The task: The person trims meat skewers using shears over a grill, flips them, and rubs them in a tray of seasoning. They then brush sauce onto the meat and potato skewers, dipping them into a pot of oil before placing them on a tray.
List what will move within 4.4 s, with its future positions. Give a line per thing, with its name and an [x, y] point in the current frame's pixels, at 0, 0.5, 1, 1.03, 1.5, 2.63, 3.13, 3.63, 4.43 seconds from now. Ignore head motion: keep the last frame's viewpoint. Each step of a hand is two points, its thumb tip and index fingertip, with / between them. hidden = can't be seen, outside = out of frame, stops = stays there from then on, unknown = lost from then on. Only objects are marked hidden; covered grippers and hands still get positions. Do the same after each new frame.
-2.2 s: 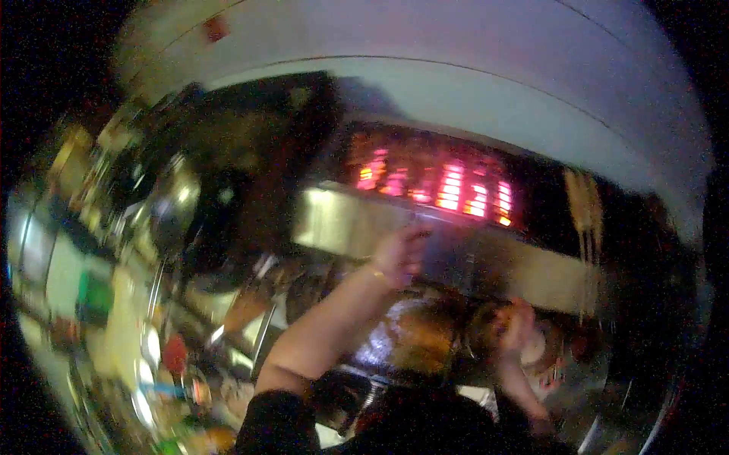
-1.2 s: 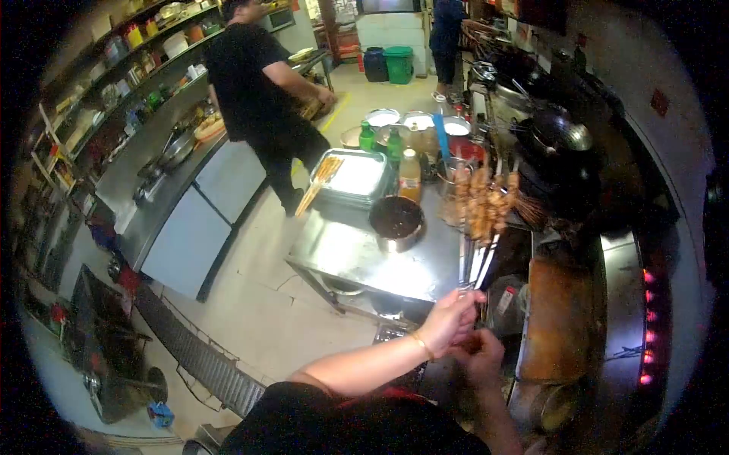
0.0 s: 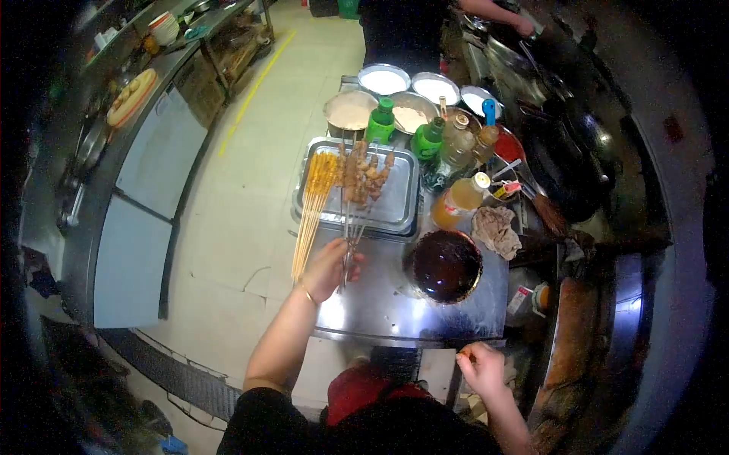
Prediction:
bunch of meat skewers: hidden hidden [657, 383] [657, 383] [651, 371] [667, 350] [512, 384] [383, 190] [383, 177]
left hand: [346, 245]/[354, 244] [447, 338]/[429, 314] [636, 394]/[643, 388] [638, 390]/[645, 383] [636, 371]/[638, 364] [634, 374]/[634, 370] [480, 434]/[479, 432] [388, 296]/[385, 296] [378, 266]/[380, 270]
right hand: [460, 357]/[466, 354] [518, 390]/[522, 388] [576, 439]/[576, 438] [576, 441]/[576, 440] [571, 448]/[570, 445] [613, 381]/[612, 376] [641, 301]/[638, 303] [654, 276]/[651, 273] [565, 140]/[566, 143]

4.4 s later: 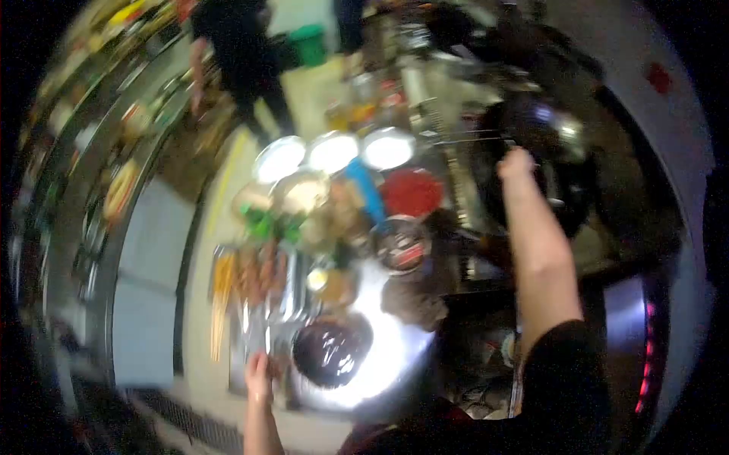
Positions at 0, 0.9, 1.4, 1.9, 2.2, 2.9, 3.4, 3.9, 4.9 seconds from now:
small steel pot of dark sauce: [331, 350] [331, 350] [331, 350] [331, 350] [331, 350] [331, 350] [337, 347] outside hidden
left hand: [264, 354]/[269, 356] [262, 389]/[268, 391] outside unknown
right hand: [509, 150]/[510, 155] [471, 453]/[475, 446] unknown

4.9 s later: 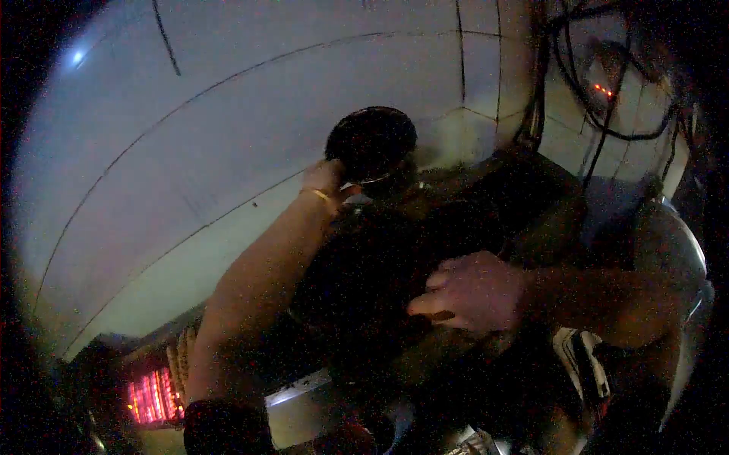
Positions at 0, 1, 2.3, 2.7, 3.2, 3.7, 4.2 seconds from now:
three spiral potato skewers: [182, 355] [182, 355] [207, 327] [218, 325] [231, 325] [211, 339] [220, 334]
small steel pot of dark sauce: [371, 148] [444, 201] stops
wide basting brush: hidden [388, 185] [197, 308] [168, 371] [464, 140] [460, 172] [457, 215]
left hand: [349, 169]/[350, 165] [106, 280]/[115, 271] [188, 392]/[196, 403] [195, 393]/[201, 400] [194, 400]/[200, 394] [179, 403]/[183, 405] [186, 398]/[182, 383]
right hand: [445, 320]/[421, 306] [432, 145]/[421, 153] [206, 274]/[216, 277] [189, 395]/[178, 385] [460, 119]/[470, 112] [443, 168]/[456, 163] [469, 243]/[463, 202]

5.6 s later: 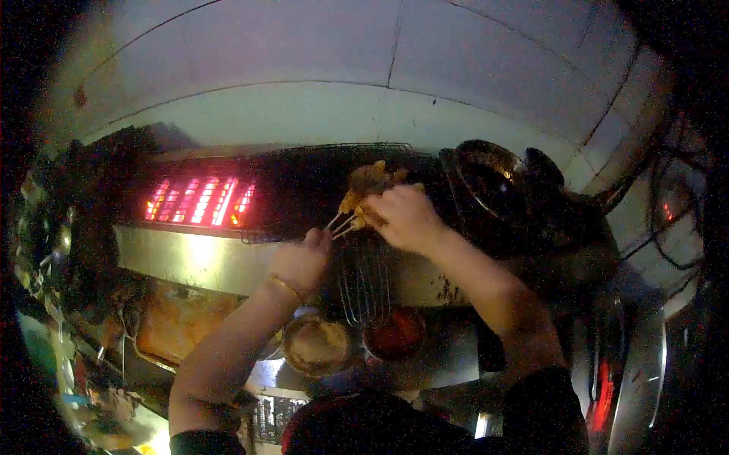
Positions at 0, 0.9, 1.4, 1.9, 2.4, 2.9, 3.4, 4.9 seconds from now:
three spiral potato skewers: [374, 191] [379, 194] [371, 174] [341, 181] [332, 184] [330, 188] stops
wide basting brush: [370, 188] [379, 226] [545, 111] [559, 168] [551, 152] [370, 140] [309, 198] [313, 187]
left hand: [311, 257]/[321, 234] [310, 256]/[320, 232] [318, 250]/[323, 237] [322, 262]/[325, 255] [317, 266]/[319, 254] [316, 267]/[320, 253] [317, 269]/[322, 255] [317, 270]/[322, 259]
right hand: [381, 215]/[380, 201] [414, 232]/[409, 219] [559, 113]/[559, 117] [551, 170]/[559, 159] [561, 147]/[562, 146] [386, 128]/[387, 129] [344, 171]/[342, 172] [339, 187]/[334, 173]

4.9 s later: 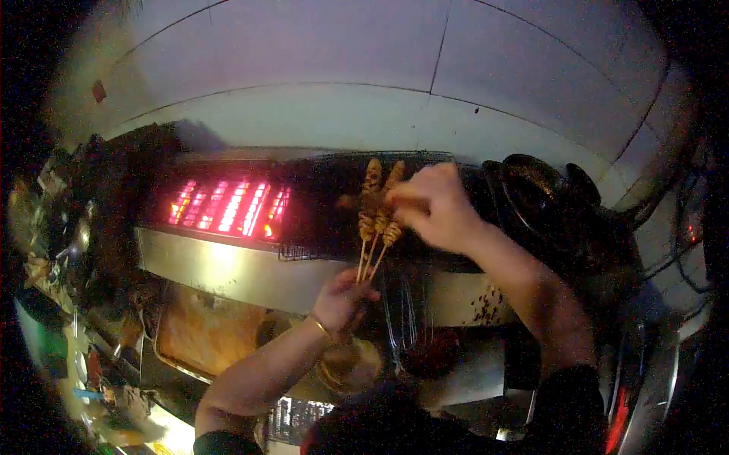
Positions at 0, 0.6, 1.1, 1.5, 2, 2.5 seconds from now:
three spiral potato skewers: [382, 202] [390, 204] [535, 170] [543, 187] [552, 187] [543, 183]
wide basting brush: [374, 202] [411, 273] [587, 203] [577, 188] [576, 182] [587, 212]
left hand: [367, 286]/[371, 274] [368, 287]/[371, 277] [487, 211]/[488, 212] [500, 214]/[500, 215] [514, 216]/[512, 218] [494, 208]/[496, 204]
right hand: [402, 204]/[399, 189] [444, 293]/[442, 276] [585, 200]/[590, 211] [599, 178]/[593, 186] [568, 205]/[573, 189] [596, 203]/[596, 209]

